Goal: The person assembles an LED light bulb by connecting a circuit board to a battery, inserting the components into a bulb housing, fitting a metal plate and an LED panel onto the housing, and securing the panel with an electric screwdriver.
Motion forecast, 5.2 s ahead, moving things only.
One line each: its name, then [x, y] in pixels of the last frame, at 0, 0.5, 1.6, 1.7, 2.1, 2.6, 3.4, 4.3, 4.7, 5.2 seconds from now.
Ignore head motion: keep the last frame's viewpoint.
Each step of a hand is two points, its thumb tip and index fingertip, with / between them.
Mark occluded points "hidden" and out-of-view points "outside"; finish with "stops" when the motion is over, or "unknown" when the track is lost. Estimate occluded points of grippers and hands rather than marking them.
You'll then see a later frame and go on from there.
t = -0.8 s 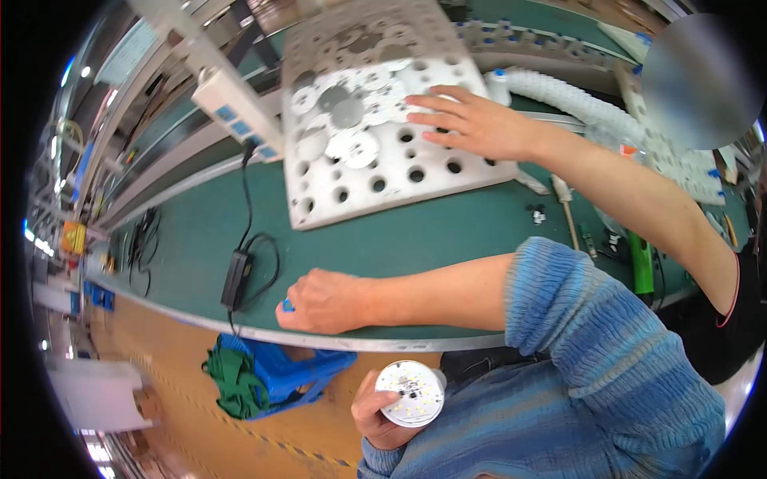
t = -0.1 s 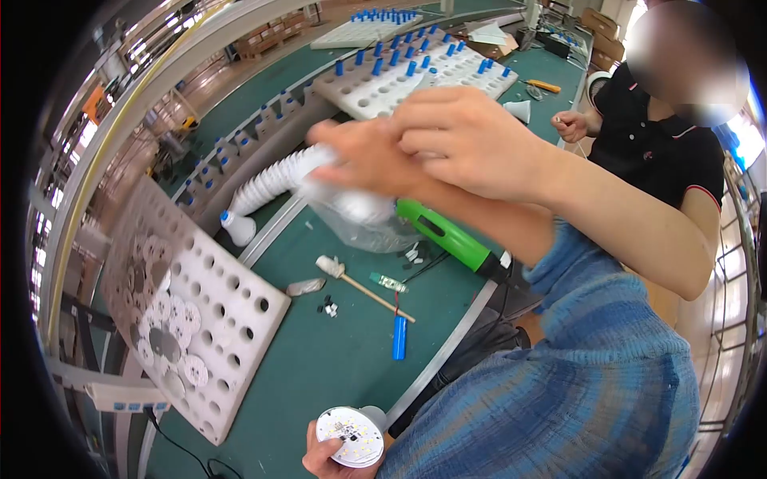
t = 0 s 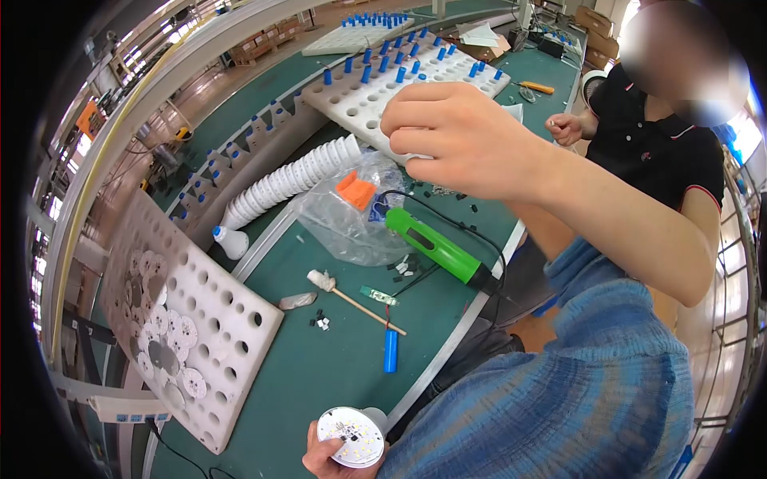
white bulb housing with LED panel: [351, 436] [386, 403] [388, 345] [386, 338] [378, 317] [380, 324] [383, 323] [383, 326] [387, 330] [374, 319]
white bulb housing with blue cap: [430, 249] [510, 110] hidden hidden [502, 114] stops
left hand: [380, 442]/[330, 441] [411, 411]/[362, 409] [402, 358]/[377, 348] [400, 353]/[374, 340] [373, 332]/[345, 300] [361, 318]/[364, 299] [365, 316]/[370, 300] [360, 313]/[368, 298] [365, 321]/[371, 301] [350, 311]/[357, 295]
right hand: [403, 163]/[408, 154] [512, 121]/[518, 114] [386, 323]/[372, 326] [381, 317]/[369, 319] [380, 302]/[365, 297] [380, 308]/[366, 302] [379, 307]/[370, 305] [377, 304]/[371, 313] [378, 312]/[373, 315] [379, 286]/[370, 304]

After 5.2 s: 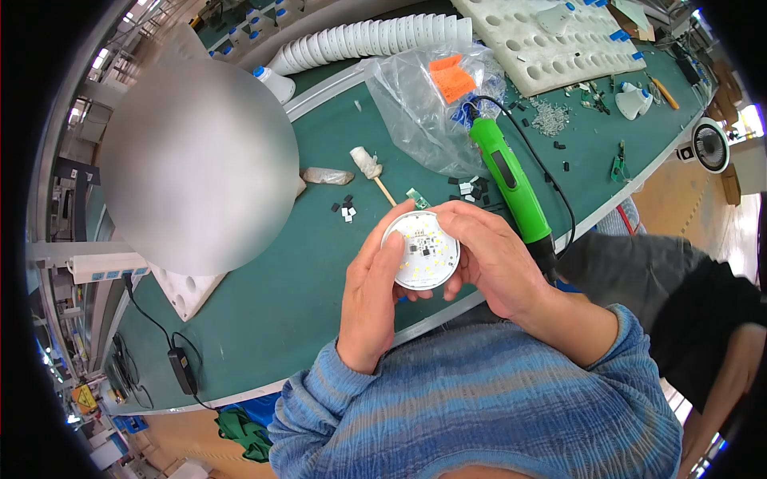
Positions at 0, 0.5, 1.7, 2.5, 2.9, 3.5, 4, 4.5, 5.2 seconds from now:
white bulb housing with LED panel: [421, 250] [422, 245] [426, 243] [419, 250] [433, 261] [459, 278] [460, 277] [455, 273] [450, 265]
green electric screwdriver: [511, 182] [511, 182] [661, 174] [635, 94] [652, 112] [591, 140] [594, 137] [606, 144] [604, 158]
left hand: [396, 232]/[409, 207] [441, 281]/[381, 199] [453, 274]/[401, 199] [459, 281]/[408, 198] [465, 285]/[439, 215] [473, 287]/[469, 234] [472, 288]/[471, 232] [472, 289]/[469, 228] [470, 292]/[462, 224]
right hand: [446, 214]/[423, 229] [451, 202]/[427, 222] [677, 161]/[675, 156] [623, 75]/[636, 78] [672, 95]/[666, 84] [674, 116]/[608, 69] [678, 122]/[600, 61] [696, 147]/[628, 68] [703, 168]/[629, 77]

